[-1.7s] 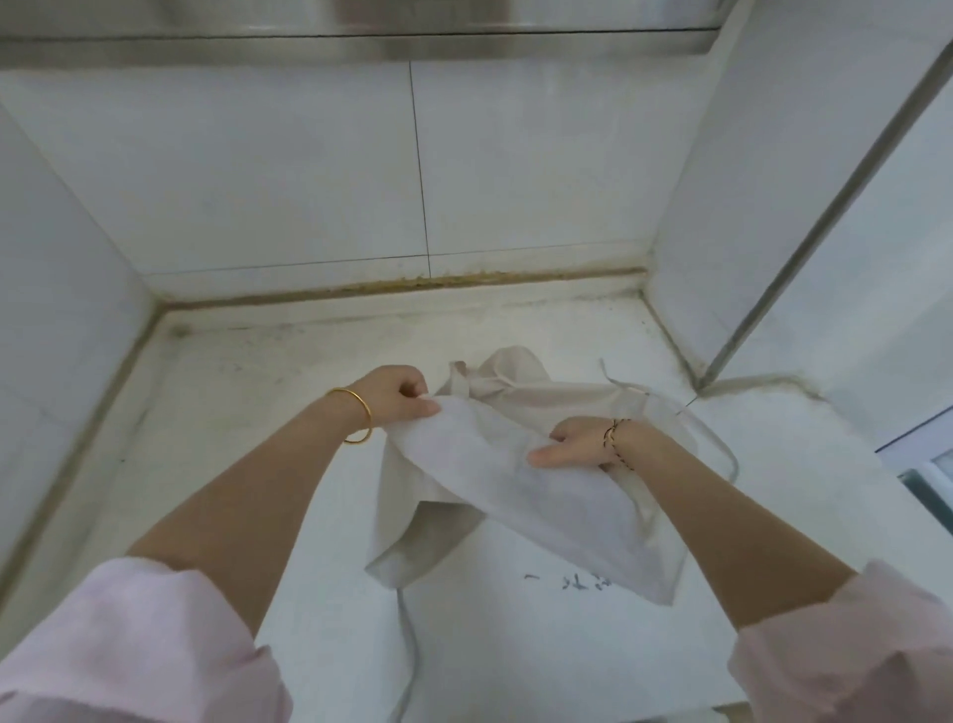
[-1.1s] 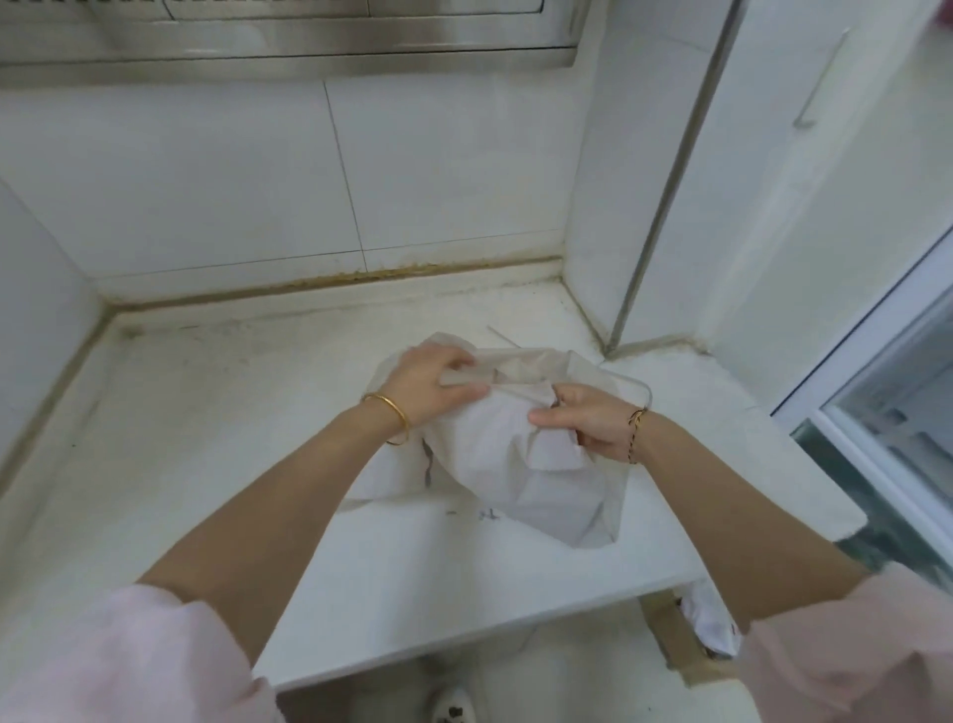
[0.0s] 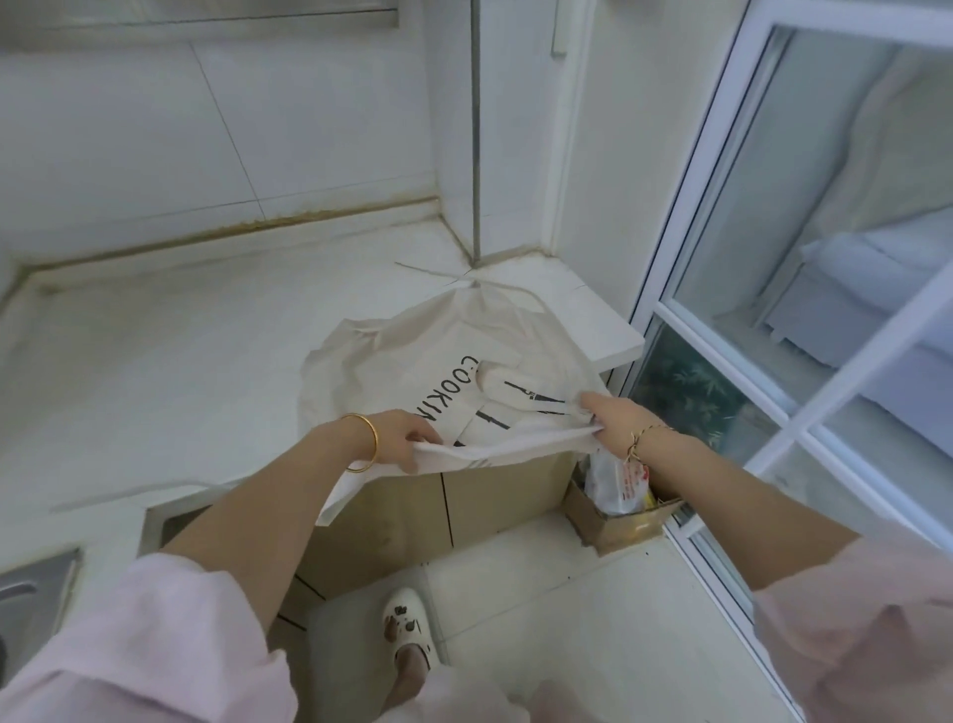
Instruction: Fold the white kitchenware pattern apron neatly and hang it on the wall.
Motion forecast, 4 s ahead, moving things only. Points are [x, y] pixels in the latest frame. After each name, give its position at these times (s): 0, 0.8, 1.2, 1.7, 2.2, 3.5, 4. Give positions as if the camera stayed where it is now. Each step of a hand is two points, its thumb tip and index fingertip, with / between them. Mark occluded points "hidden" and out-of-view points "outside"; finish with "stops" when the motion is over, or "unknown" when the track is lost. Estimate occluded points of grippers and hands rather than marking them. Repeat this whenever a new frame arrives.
white apron with kitchenware pattern: [454, 388] [418, 383] [412, 385] [475, 443] [556, 506] [472, 475] [340, 369]
left hand: [413, 469]/[438, 441] [418, 303]/[415, 291] [387, 371]/[383, 350] [432, 486]/[429, 487] [436, 419]/[437, 414] [335, 351]/[340, 360] [176, 217]/[176, 210]
right hand: [595, 424]/[581, 413] [513, 377]/[521, 375] [545, 309]/[545, 292] [615, 488]/[615, 478] [641, 408]/[638, 398] [576, 344]/[554, 295] [434, 247]/[406, 184]

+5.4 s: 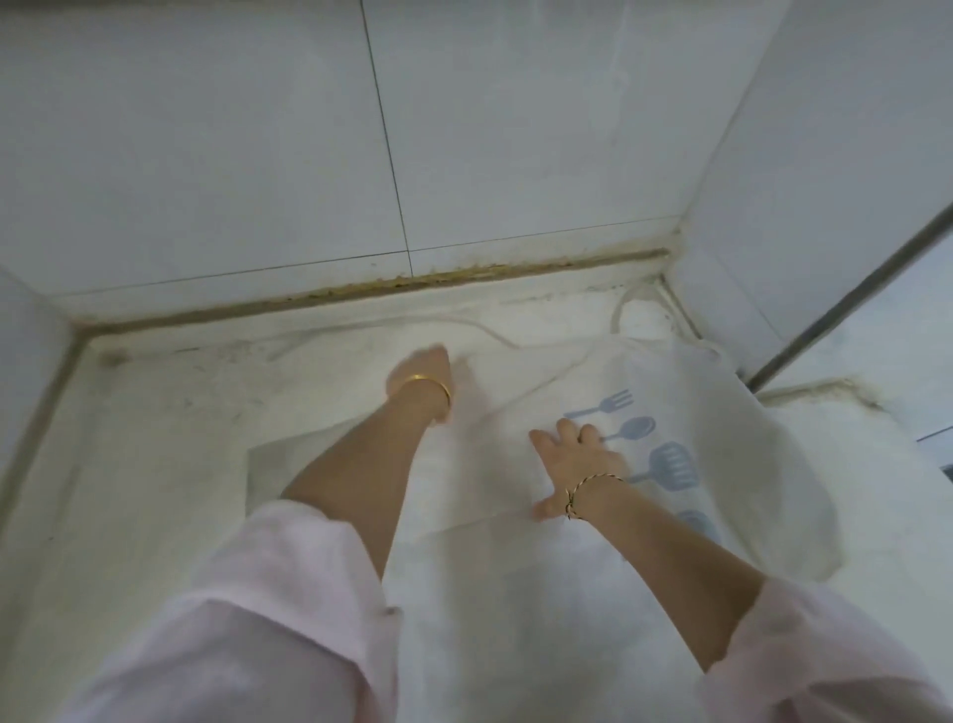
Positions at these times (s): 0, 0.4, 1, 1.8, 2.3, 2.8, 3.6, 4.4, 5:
white apron with kitchenware pattern: [521, 514] [507, 498] [507, 542] [537, 621] [557, 640] [589, 711] [494, 574] [490, 566] [477, 566]
left hand: [434, 391]/[436, 365] [450, 380]/[454, 347] [477, 499]/[478, 460] outside outside outside [352, 495]/[343, 470] [434, 476]/[428, 458] [401, 458]/[399, 456]
right hand: [534, 517]/[540, 437] [534, 514]/[541, 433] [596, 514]/[577, 472] outside/[693, 693] outside/[710, 711] outside [565, 441]/[585, 417] [512, 271]/[517, 279] [498, 446]/[488, 414]

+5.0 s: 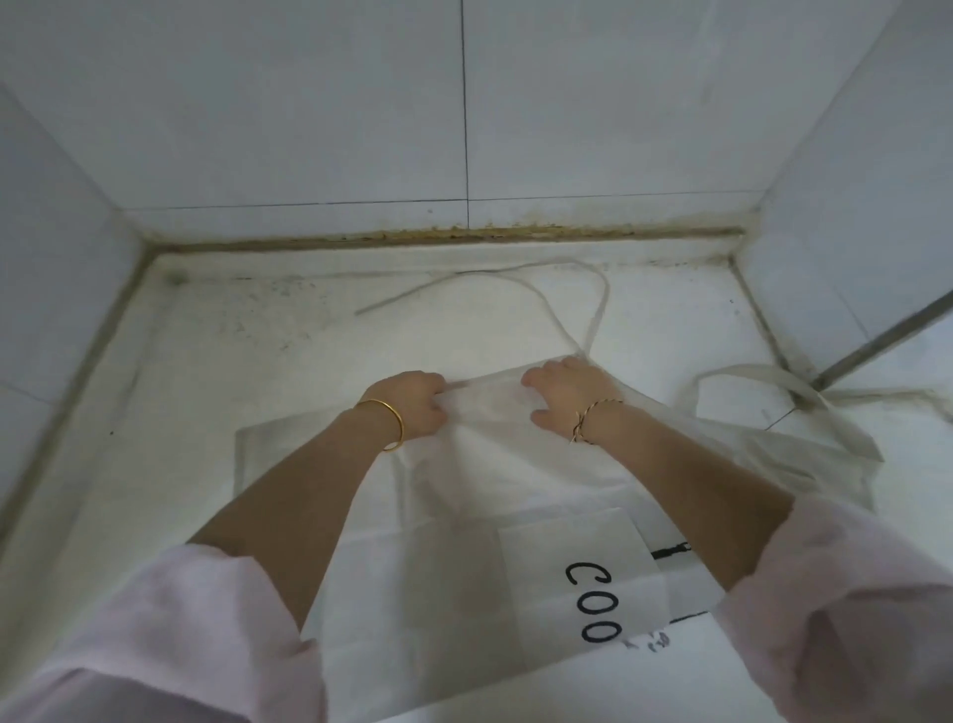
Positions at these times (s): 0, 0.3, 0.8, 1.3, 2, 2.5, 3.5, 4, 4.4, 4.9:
white apron with kitchenware pattern: [499, 522] [490, 524] [479, 516] [473, 514] [477, 515] [475, 510] [455, 478] [495, 494] [508, 516] [490, 503]
left hand: [436, 407]/[433, 404] [385, 406]/[377, 401] [369, 391]/[375, 374] [365, 385]/[378, 359] [462, 388]/[455, 362] [462, 388]/[458, 369] [634, 438]/[640, 428] [660, 604]/[634, 565] [638, 557]/[639, 550] [629, 523]/[649, 518]
right hand: [534, 408]/[527, 376] [515, 408]/[499, 369] [513, 388]/[516, 366] [519, 383]/[504, 365] [516, 387]/[499, 358] [515, 381]/[502, 366] [791, 436]/[774, 418] [777, 561]/[776, 559] [805, 542]/[815, 529] [744, 531]/[769, 551]

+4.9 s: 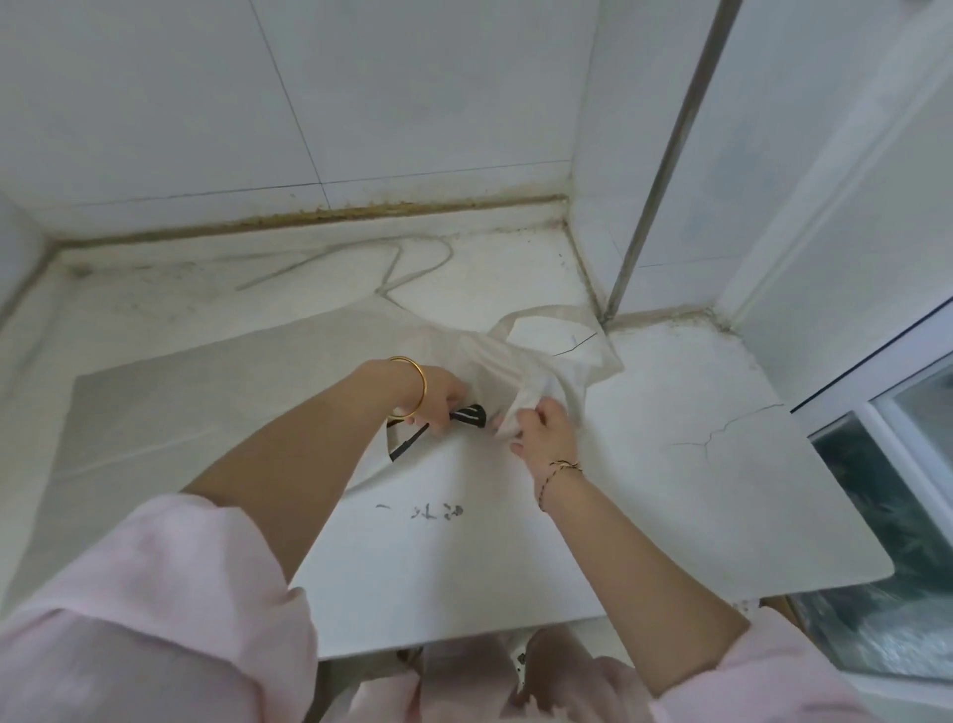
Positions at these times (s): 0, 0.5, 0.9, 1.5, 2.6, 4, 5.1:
white apron with kitchenware pattern: [290, 395] [305, 388] [304, 414] [322, 417] [325, 418] [325, 385] [364, 452]
left hand: [431, 419]/[439, 409] [384, 432]/[384, 431] [454, 476]/[438, 470] [513, 425]/[517, 421] [515, 459]/[507, 426] [517, 321]/[479, 324] [678, 138]/[634, 164]
right hand: [519, 415]/[528, 422] [655, 338]/[661, 328] [576, 297]/[577, 252] [547, 463]/[574, 443] [609, 440]/[605, 423] [576, 421]/[571, 389] [575, 412]/[574, 384]

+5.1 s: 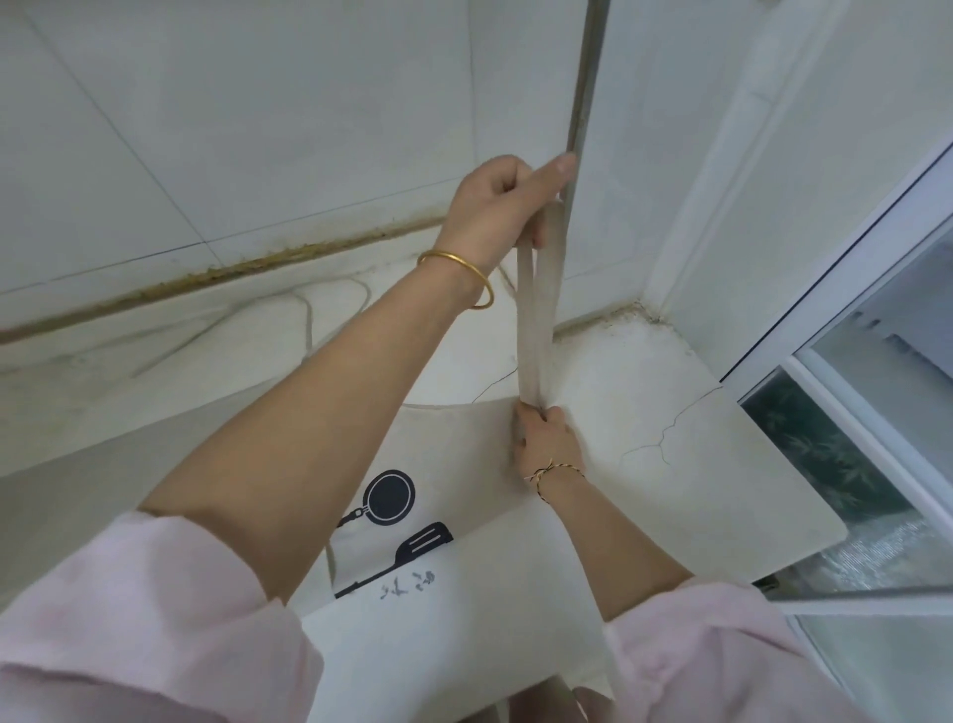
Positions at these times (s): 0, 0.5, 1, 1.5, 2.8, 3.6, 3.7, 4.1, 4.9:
white apron with kitchenware pattern: [305, 559] [276, 519] [282, 522] [225, 490] [233, 492] [230, 492] [235, 495] [282, 474] [269, 480]
left hand: [569, 169]/[530, 203] [445, 290]/[415, 298] [366, 465]/[348, 460] [334, 486]/[316, 490] [188, 392]/[188, 383] [74, 537]/[96, 511] [85, 592]/[88, 569] [260, 473]/[278, 441] [339, 472]/[351, 445]
right hand: [528, 440]/[521, 409] [526, 445]/[527, 407] [540, 419]/[530, 395] [482, 425]/[493, 411] [292, 350]/[280, 348] [317, 462]/[337, 473] [323, 473]/[341, 484] [348, 488]/[352, 490] [434, 677]/[420, 639]

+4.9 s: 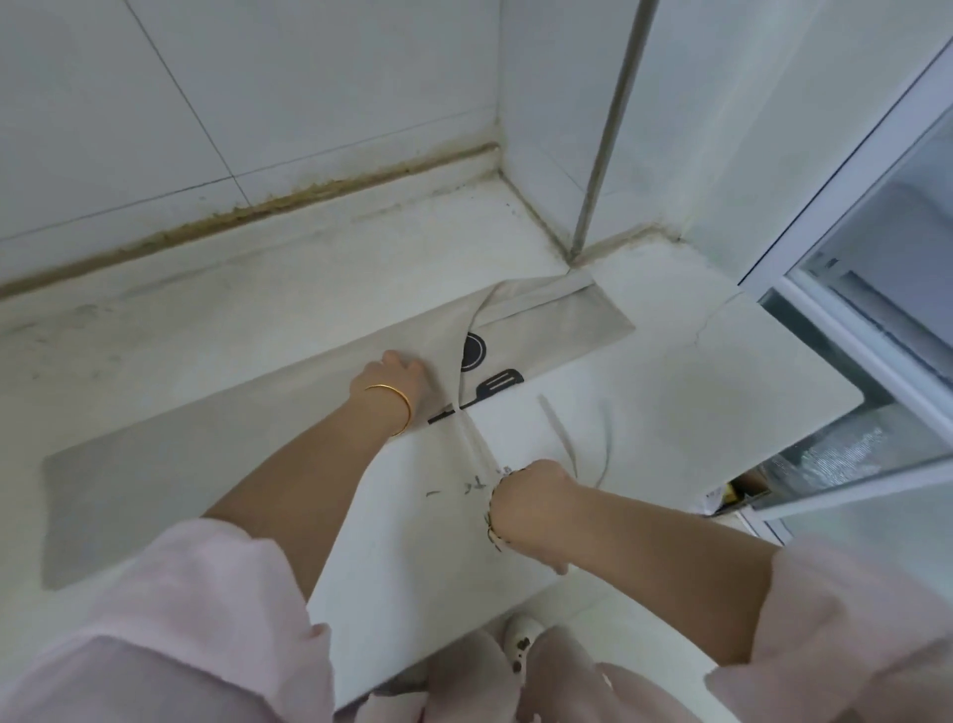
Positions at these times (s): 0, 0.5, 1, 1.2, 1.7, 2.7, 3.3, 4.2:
white apron with kitchenware pattern: [350, 395] [360, 402] [329, 410] [332, 403] [335, 406] [487, 347] [397, 369] [338, 422]
left hand: [406, 391]/[409, 369] [370, 438]/[376, 414] [221, 437]/[206, 419] [115, 494]/[76, 483] [99, 484]/[70, 495] [372, 339]/[356, 323] [320, 450]/[322, 441] [273, 364]/[269, 371]
right hand: [545, 537]/[516, 518] [451, 447]/[441, 449] [348, 421]/[322, 392] [321, 442]/[307, 399] [324, 466]/[311, 381] [493, 357]/[504, 376] [413, 352]/[426, 349] [363, 342]/[358, 340]

